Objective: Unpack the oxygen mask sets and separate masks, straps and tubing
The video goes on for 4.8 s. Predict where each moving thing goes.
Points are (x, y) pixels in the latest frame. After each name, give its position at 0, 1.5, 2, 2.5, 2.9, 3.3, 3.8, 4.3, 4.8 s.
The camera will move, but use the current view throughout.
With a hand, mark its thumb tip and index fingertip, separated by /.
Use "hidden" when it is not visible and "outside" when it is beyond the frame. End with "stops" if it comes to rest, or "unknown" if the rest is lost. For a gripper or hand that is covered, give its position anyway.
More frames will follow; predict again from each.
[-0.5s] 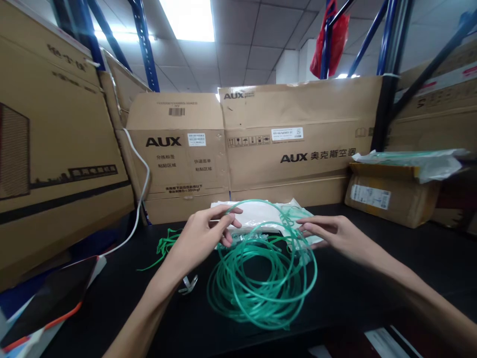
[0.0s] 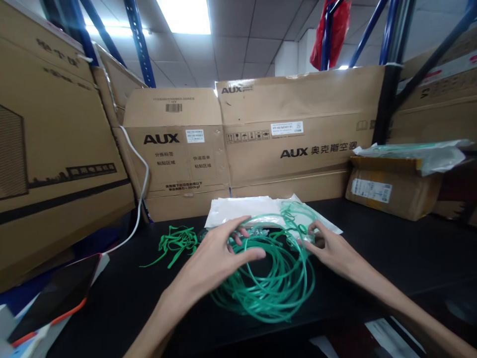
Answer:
oxygen mask with green strap and tubing: (300, 237) hidden outside (364, 137) (303, 164) (316, 156) (313, 204) (333, 117) (353, 25)
left hand: (257, 245)/(253, 219) (227, 218)/(223, 209) (295, 233)/(286, 236) (291, 150)/(300, 153) (292, 161)/(287, 162) (293, 206)/(286, 219) (287, 144)/(298, 148) (255, 249)/(255, 231) (251, 228)/(250, 226)

